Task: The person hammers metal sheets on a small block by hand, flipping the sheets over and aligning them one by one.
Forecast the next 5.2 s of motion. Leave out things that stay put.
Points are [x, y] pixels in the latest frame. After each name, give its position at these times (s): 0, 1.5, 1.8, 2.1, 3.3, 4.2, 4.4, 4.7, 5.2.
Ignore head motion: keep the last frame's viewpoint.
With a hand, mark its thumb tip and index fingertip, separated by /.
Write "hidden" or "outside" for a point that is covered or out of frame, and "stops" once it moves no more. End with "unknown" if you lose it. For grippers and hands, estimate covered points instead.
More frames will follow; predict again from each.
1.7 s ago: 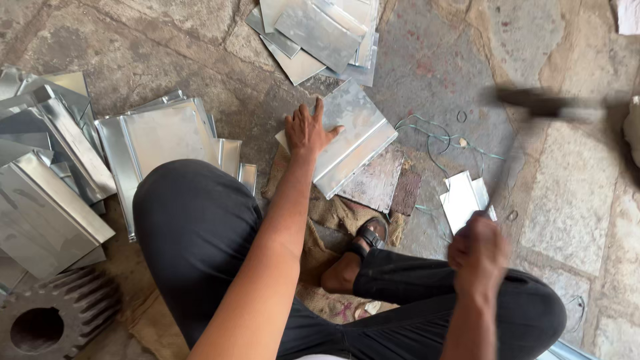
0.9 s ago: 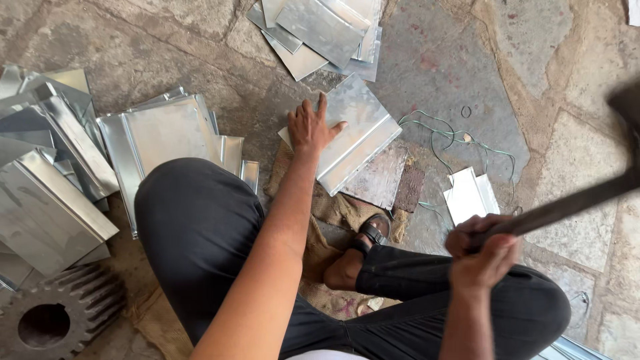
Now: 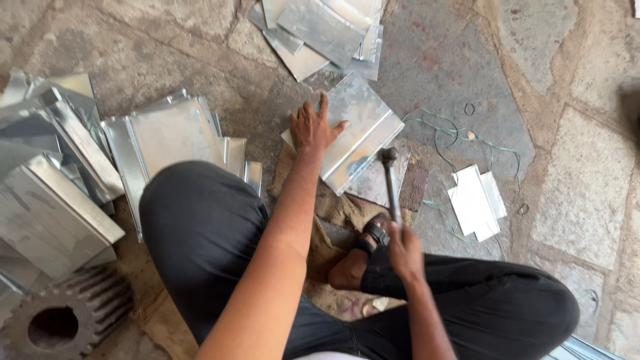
ball-peen hammer: [392, 185] [400, 181] [409, 187] [411, 193] [428, 214] [517, 201] [478, 214] [383, 213] [387, 212]
seamed metal sheet with printed mark: [344, 132] [344, 140] [346, 146] [341, 131] [358, 161] [333, 143] [332, 139] [337, 137] [343, 136]
left hand: [348, 124]/[323, 92] [341, 130]/[320, 99] [333, 133]/[306, 116] [315, 111]/[310, 114] [369, 149]/[354, 128] [354, 150]/[358, 133] [354, 146]/[360, 129] [358, 143]/[360, 116] [363, 144]/[362, 119]
right hand: [394, 224]/[389, 232] [393, 214]/[387, 223] [401, 212]/[393, 218] [404, 211]/[394, 217] [409, 218]/[407, 224] [465, 231]/[465, 223] [468, 236]/[451, 228] [387, 222]/[389, 219] [385, 222]/[383, 226]

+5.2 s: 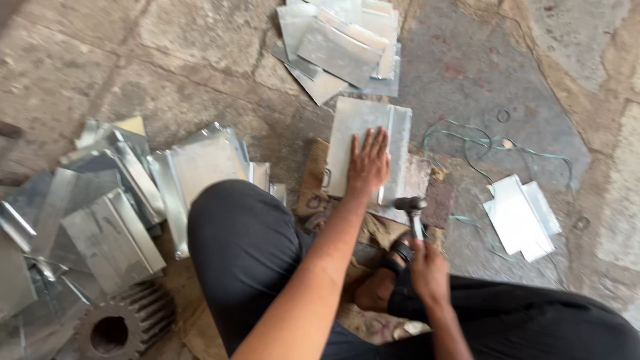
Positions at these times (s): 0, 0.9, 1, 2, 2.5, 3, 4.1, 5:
ball-peen hammer: [416, 224] [430, 205] [419, 200] [423, 199] [439, 195] [444, 186] [421, 187] [424, 192]
seamed metal sheet with printed mark: [367, 151] [365, 161] [367, 159] [356, 174] [359, 180] [361, 180] [357, 184] [356, 187]
left hand: [388, 156]/[385, 132] [386, 161]/[384, 137] [387, 162]/[385, 139] [380, 174]/[382, 155] [384, 180]/[385, 156] [382, 185]/[386, 160] [384, 188]/[384, 165] [381, 170]/[363, 143]
right hand: [414, 235]/[413, 238] [428, 224]/[438, 204] [418, 221]/[424, 202] [416, 217]/[425, 200] [428, 212]/[442, 196] [432, 209]/[441, 193] [415, 207]/[426, 192] [421, 212]/[433, 204]

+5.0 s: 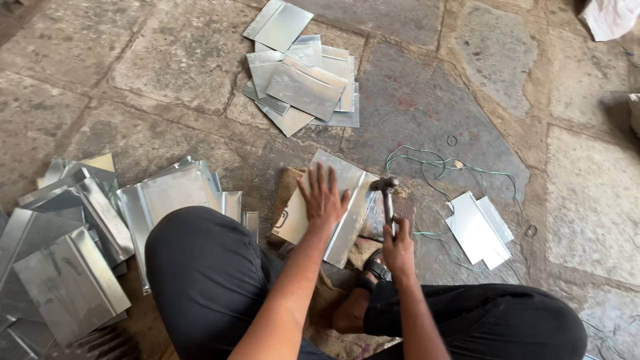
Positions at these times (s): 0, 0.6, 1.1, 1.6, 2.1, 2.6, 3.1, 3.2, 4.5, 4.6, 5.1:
ball-peen hammer: [388, 208] [396, 227] [400, 225] [390, 244] [580, 291] [432, 204] [416, 243] [389, 218] [406, 214] [413, 205] [435, 232]
seamed metal sheet with printed mark: [326, 208] [327, 200] [337, 186] [338, 190] [338, 184] [340, 189] [341, 185] stops
left hand: [348, 190]/[330, 167] [352, 183]/[335, 151] [359, 163]/[340, 145] [363, 164]/[350, 144] [359, 160]/[351, 142] [356, 162]/[352, 142] stops
right hand: [388, 227]/[397, 219] [393, 244]/[396, 246] [397, 241]/[394, 254] [385, 262]/[382, 260] [539, 287]/[505, 267] [422, 243]/[412, 251] [409, 244]/[404, 238] [401, 244]/[397, 241] [405, 239]/[405, 244] [411, 239]/[405, 247] [415, 231]/[411, 237]

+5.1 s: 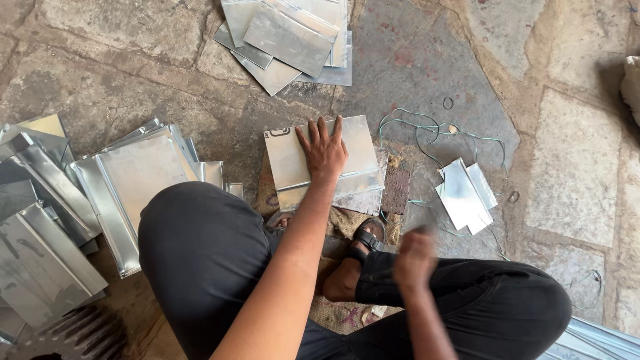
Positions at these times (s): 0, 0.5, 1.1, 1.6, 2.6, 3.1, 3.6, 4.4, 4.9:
ball-peen hammer: [424, 222] [544, 235] [565, 232] [541, 184] [414, 193] [428, 215] [446, 197] [389, 197] [402, 195]
seamed metal sheet with printed mark: [323, 162] [322, 166] [322, 167] [322, 166] [322, 168] [321, 166] [321, 165] [322, 166] [299, 147]
left hand: [339, 143]/[336, 118] [340, 144]/[337, 120] [340, 144]/[336, 119] [339, 145]/[335, 119] [338, 143]/[334, 117] [338, 145]/[334, 120] [337, 144]/[332, 118] [343, 141]/[330, 117] [278, 136]/[255, 144]
right hand: [405, 221]/[397, 225] [477, 247]/[448, 247] [489, 247]/[462, 240] [496, 241]/[470, 238] [407, 225]/[396, 242] [412, 222]/[401, 235] [421, 226]/[409, 230] [389, 225]/[392, 227] [394, 225]/[388, 237]

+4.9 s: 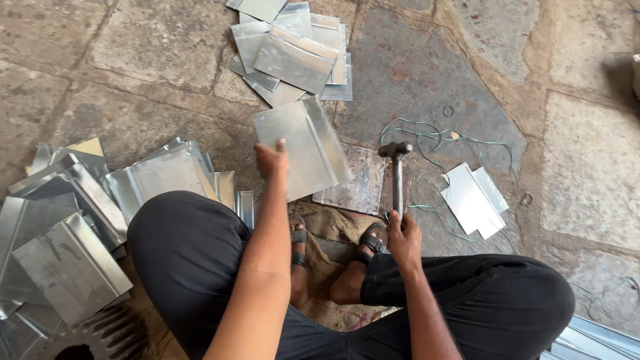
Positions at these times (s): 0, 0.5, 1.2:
ball-peen hammer: [397, 182] [375, 188] [539, 249]
seamed metal sheet with printed mark: [302, 148] [318, 142] [332, 132]
left hand: [282, 139]/[262, 148] [311, 139]/[270, 142] [322, 131]/[298, 138]
right hand: [391, 211]/[388, 223] [374, 212]/[376, 225] [492, 237]/[465, 215]

